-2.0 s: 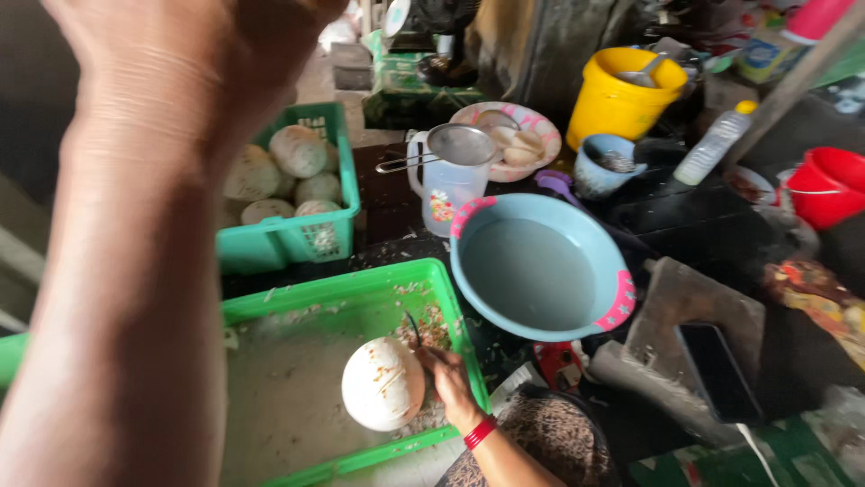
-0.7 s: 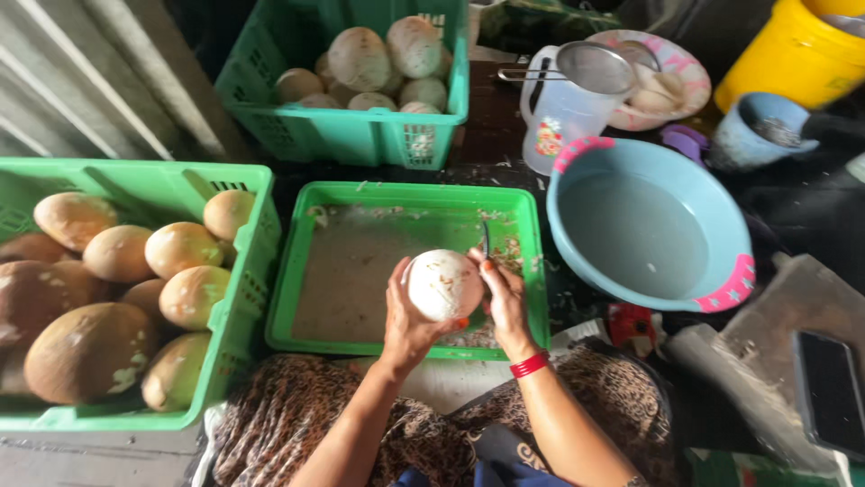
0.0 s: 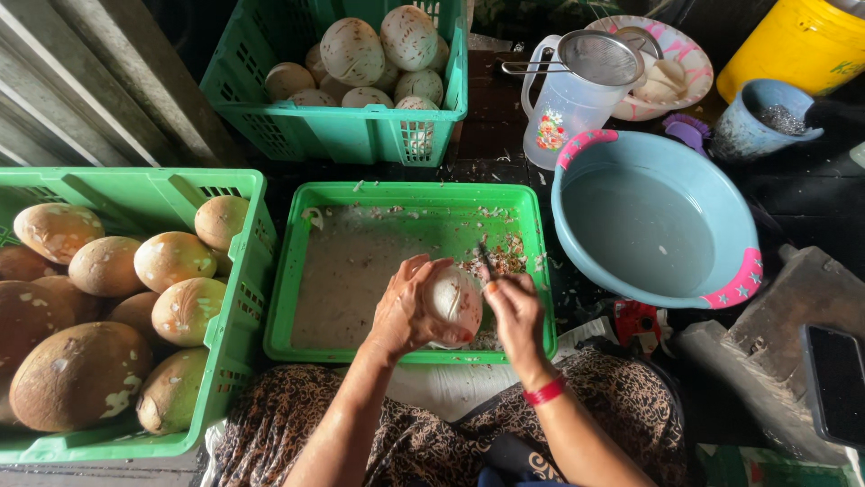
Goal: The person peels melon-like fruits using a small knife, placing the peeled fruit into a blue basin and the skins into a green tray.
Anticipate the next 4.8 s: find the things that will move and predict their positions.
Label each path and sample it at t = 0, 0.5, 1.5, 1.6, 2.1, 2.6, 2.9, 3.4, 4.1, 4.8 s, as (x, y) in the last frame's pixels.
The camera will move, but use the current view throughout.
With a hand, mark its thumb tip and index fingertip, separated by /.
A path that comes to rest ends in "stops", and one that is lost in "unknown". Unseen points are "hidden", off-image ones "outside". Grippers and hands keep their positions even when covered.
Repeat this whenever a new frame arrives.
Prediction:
small black peeling knife: (484, 266) (449, 299) (473, 265) (426, 295) (445, 271) (480, 251) (473, 248) (467, 246) (467, 243) (487, 253)
left hand: (469, 347)/(449, 266) (468, 343)/(452, 266) (464, 338)/(443, 248) (458, 333)/(443, 255) (469, 343)/(445, 257) (470, 334)/(444, 255) (472, 338)/(447, 257) (466, 339)/(453, 257) (473, 335)/(448, 248) (487, 345)/(434, 265)
right hand: (486, 291)/(478, 291) (451, 301)/(448, 294) (470, 284)/(466, 279) (450, 298)/(449, 299) (458, 281)/(459, 276) (476, 274)/(472, 279) (473, 275)/(467, 274) (470, 268)/(467, 260) (470, 273)/(467, 268) (490, 268)/(476, 263)

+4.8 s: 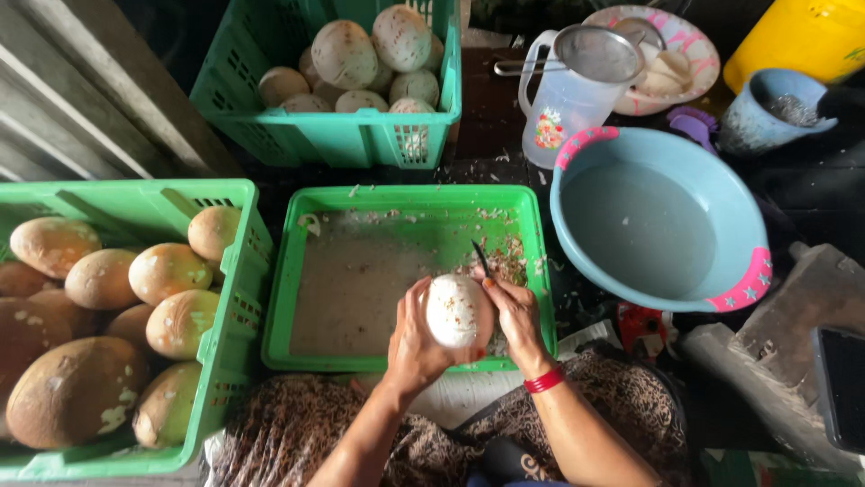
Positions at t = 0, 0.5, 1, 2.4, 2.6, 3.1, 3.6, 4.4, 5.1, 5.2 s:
white peeled round fruit: (458, 314) (451, 314) (451, 317) (447, 308) (452, 311) (460, 310) (461, 311) (469, 304) stops
small black peeling knife: (482, 264) (462, 300) (449, 297) (438, 285) (439, 279) (486, 251) (471, 271) (486, 276) (472, 268) (486, 252)
left hand: (483, 359)/(429, 276) (469, 345)/(452, 279) (441, 317)/(458, 276) (475, 344)/(451, 271) (479, 342)/(448, 270) (479, 339)/(448, 272) (480, 344)/(465, 272) (490, 342)/(457, 266) (495, 344)/(471, 269) (496, 345)/(472, 269)
right hand: (486, 279)/(472, 273) (461, 310)/(460, 292) (466, 303)/(468, 309) (456, 298)/(457, 295) (460, 290)/(462, 289) (487, 269)/(483, 263) (472, 294)/(473, 296) (488, 290)/(484, 280) (484, 282)/(482, 274) (486, 271)/(485, 269)

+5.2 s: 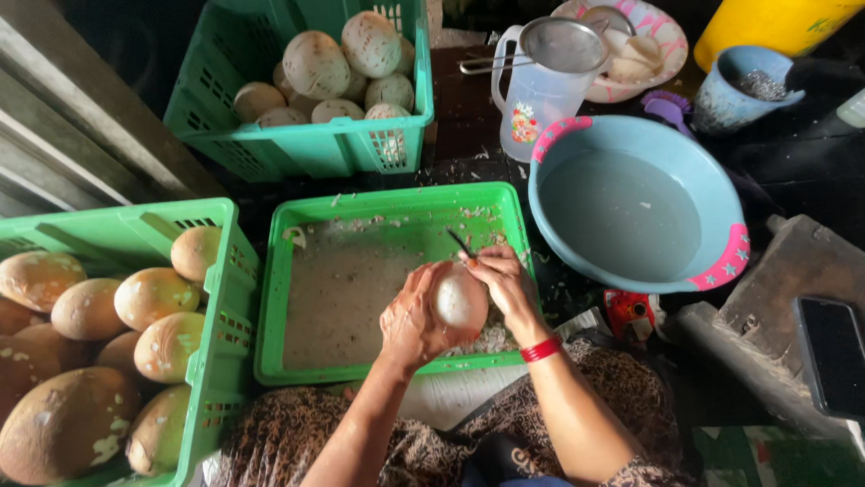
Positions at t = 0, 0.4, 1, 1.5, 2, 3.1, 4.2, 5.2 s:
small black peeling knife: (464, 248) (484, 245) (443, 262) (442, 267) (453, 262) (484, 243) (480, 241) (443, 258)
left hand: (478, 338)/(450, 265) (467, 312)/(414, 261) (474, 325)/(436, 259) (475, 334)/(445, 260) (465, 325)/(441, 255) (466, 317)/(437, 252) (471, 337)/(458, 261) (465, 330)/(451, 259)
right hand: (464, 266)/(465, 264) (482, 261)/(475, 255) (460, 277)/(459, 266) (461, 273)/(456, 269) (463, 278)/(459, 266) (486, 256)/(479, 250) (478, 259)/(470, 255) (452, 281)/(458, 282)

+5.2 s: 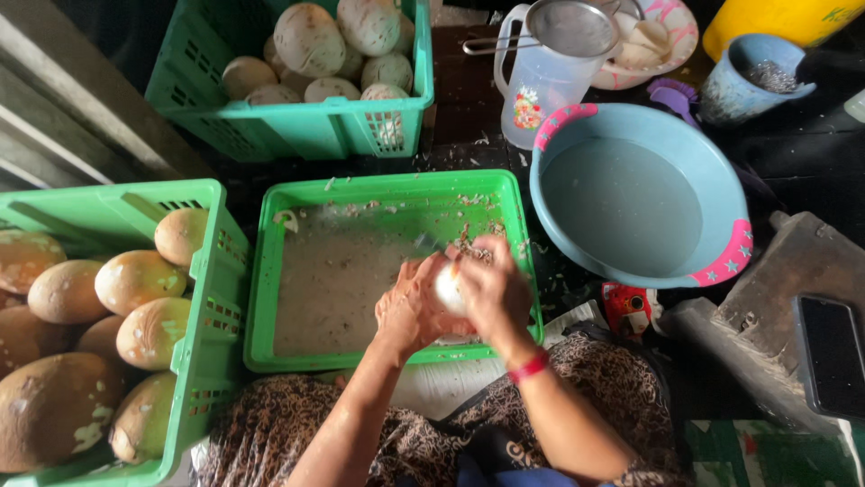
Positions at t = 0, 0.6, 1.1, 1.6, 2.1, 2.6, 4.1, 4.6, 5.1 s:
white peeled round fruit: (449, 291) (457, 308) (464, 300) (464, 296) (457, 300) (453, 301) (461, 292) (463, 286) (461, 296)
small black peeling knife: (441, 250) (493, 245) (490, 244) (465, 253) (491, 244) (451, 257) (471, 257) (491, 232) (471, 249)
left hand: (461, 325)/(449, 252) (469, 282)/(443, 274) (475, 338)/(464, 265) (458, 304)/(465, 261) (475, 310)/(438, 258) (484, 328)/(463, 257) (494, 322)/(452, 251) (490, 315)/(448, 251) (486, 337)/(450, 250)
right hand: (450, 275)/(455, 276) (493, 259)/(479, 252) (486, 267)/(478, 267) (470, 275)/(470, 272) (488, 252)/(480, 252) (462, 273)/(464, 279) (481, 262)/(474, 254) (485, 244)/(481, 242) (478, 269)/(472, 262)

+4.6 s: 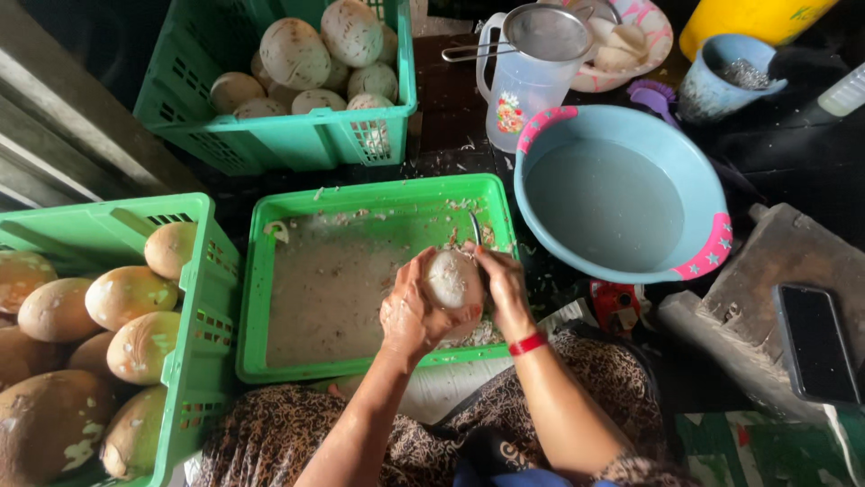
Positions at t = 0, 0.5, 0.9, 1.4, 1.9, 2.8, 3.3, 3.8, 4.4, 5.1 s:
small black peeling knife: (476, 233) (456, 250) (430, 281) (479, 241) (473, 242) (484, 242) (473, 241) (495, 237) (503, 231) (473, 246)
left hand: (477, 314)/(434, 253) (473, 336)/(436, 252) (467, 335)/(433, 251) (462, 334)/(436, 248) (462, 322)/(448, 253) (439, 287)/(465, 255) (443, 297)/(459, 254) (459, 325)/(447, 254) (472, 322)/(448, 246) (473, 318)/(452, 245)
right hand: (470, 244)/(467, 243) (464, 269)/(458, 262) (449, 288)/(448, 280) (473, 260)/(469, 249) (472, 257)/(471, 250) (480, 260)/(476, 252) (469, 263)/(467, 265) (494, 251)/(478, 249) (492, 255)/(481, 246) (474, 262)/(466, 251)

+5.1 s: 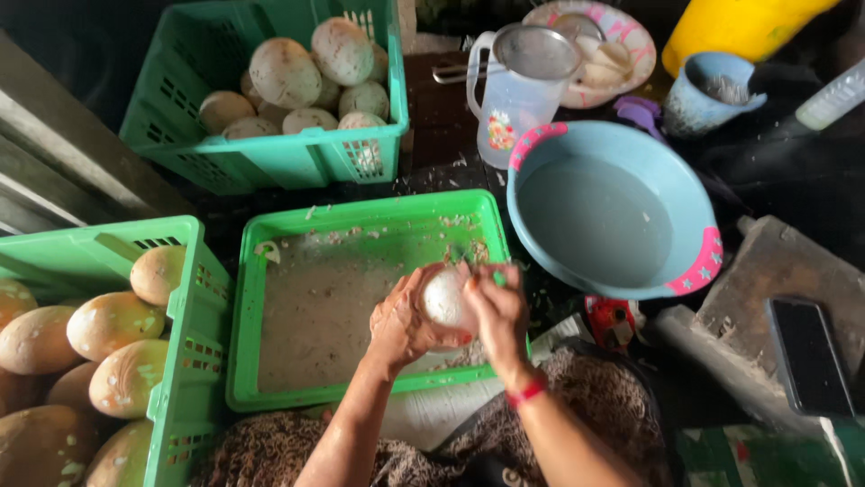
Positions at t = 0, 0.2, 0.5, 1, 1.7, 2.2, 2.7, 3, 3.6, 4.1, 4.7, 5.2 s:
small black peeling knife: (468, 261) (465, 244) (460, 248) (452, 278) (469, 253) (459, 256) (477, 254) (475, 244) (485, 248) (463, 267) (442, 266) (450, 270)
left hand: (469, 335)/(446, 260) (471, 336)/(442, 261) (472, 341)/(443, 265) (464, 325)/(437, 261) (475, 341)/(448, 259) (465, 330)/(448, 265) (474, 328)/(433, 263) (471, 327)/(436, 263) (466, 356)/(443, 282) (474, 335)/(445, 273) (477, 343)/(448, 276) (475, 331)/(437, 268)
right hand: (469, 278)/(460, 266) (468, 267)/(462, 260) (462, 265)/(462, 261) (460, 290)/(455, 269) (472, 272)/(468, 263) (464, 276)/(462, 265) (476, 269)/(467, 268) (475, 269)/(466, 267) (486, 263)/(474, 256) (472, 277)/(467, 263) (455, 281)/(452, 268) (463, 281)/(459, 271)

